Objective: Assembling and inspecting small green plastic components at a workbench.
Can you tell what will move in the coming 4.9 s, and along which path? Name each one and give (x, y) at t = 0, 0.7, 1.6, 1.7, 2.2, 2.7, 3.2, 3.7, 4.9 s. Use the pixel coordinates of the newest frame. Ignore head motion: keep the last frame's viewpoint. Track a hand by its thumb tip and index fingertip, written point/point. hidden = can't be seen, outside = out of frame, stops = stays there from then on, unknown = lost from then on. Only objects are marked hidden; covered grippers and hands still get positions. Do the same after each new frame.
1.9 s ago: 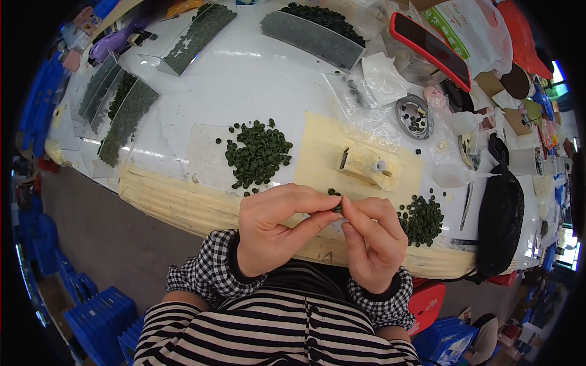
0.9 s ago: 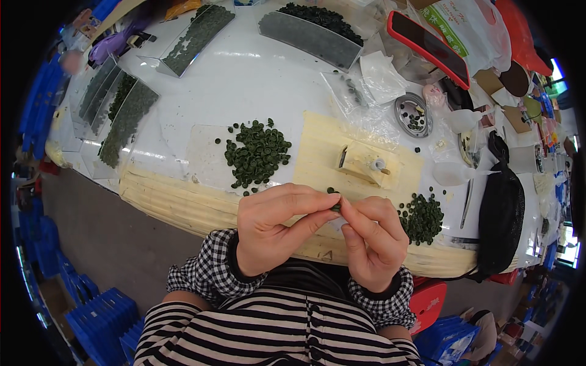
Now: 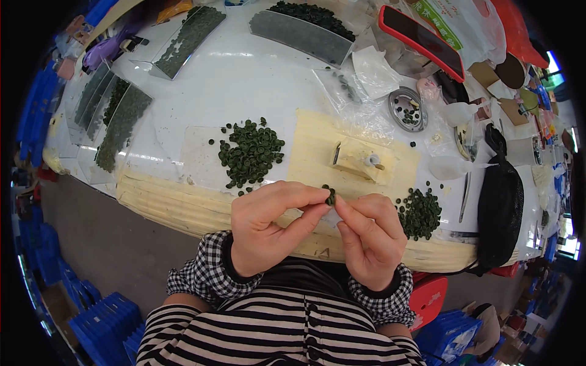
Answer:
small green plastic disc: hidden hidden (258, 181) (258, 181) (281, 196) (306, 203) (334, 210) (336, 208) (334, 201)
small green plastic cap: hidden hidden (356, 221) (359, 221) (361, 225) (362, 221) (365, 217) (357, 214) (337, 202)
left hand: (320, 209)/(321, 193) (276, 199)/(281, 190) (254, 189)/(250, 184) (255, 186)/(248, 182) (280, 204)/(275, 195) (326, 219)/(340, 203) (324, 211)/(336, 197) (326, 215)/(338, 194) (325, 209)/(330, 196)
right hand: (340, 220)/(342, 201) (382, 216)/(388, 207) (357, 227)/(364, 227) (359, 227)/(366, 226) (359, 227)/(368, 225) (357, 229)/(361, 207) (367, 225)/(363, 204) (352, 221)/(355, 202) (338, 222)/(340, 202)

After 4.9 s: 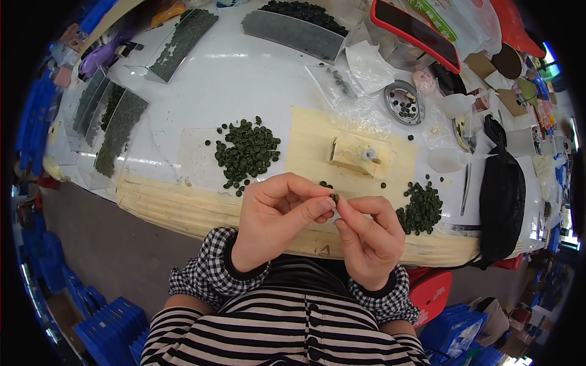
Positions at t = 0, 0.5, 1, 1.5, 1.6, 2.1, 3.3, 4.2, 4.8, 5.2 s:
needle applicator with tan handle: (374, 160) (374, 160) (374, 160) (374, 160) (374, 160) (374, 160) (374, 160) (374, 160) (366, 199) (354, 195)
left hand: (323, 206)/(328, 193) (324, 212)/(330, 195) (326, 210)/(332, 199) (328, 213)/(335, 200) (327, 214)/(334, 202) (326, 213)/(332, 201) (326, 214)/(332, 201) (310, 198)/(325, 189) (314, 197)/(328, 192) (314, 196)/(328, 191)

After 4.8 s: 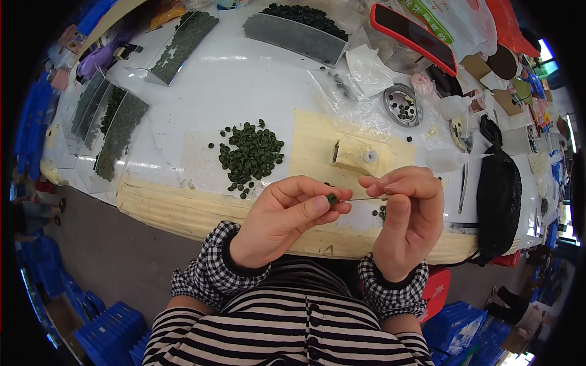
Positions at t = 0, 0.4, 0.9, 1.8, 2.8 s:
needle applicator with tan handle: (370, 199) (359, 195) (392, 161) (378, 161) (378, 161)
right hand: (385, 195)/(388, 187) (383, 194)/(377, 186) (398, 160)/(408, 162) (343, 211)/(346, 191) (337, 212)/(337, 190)

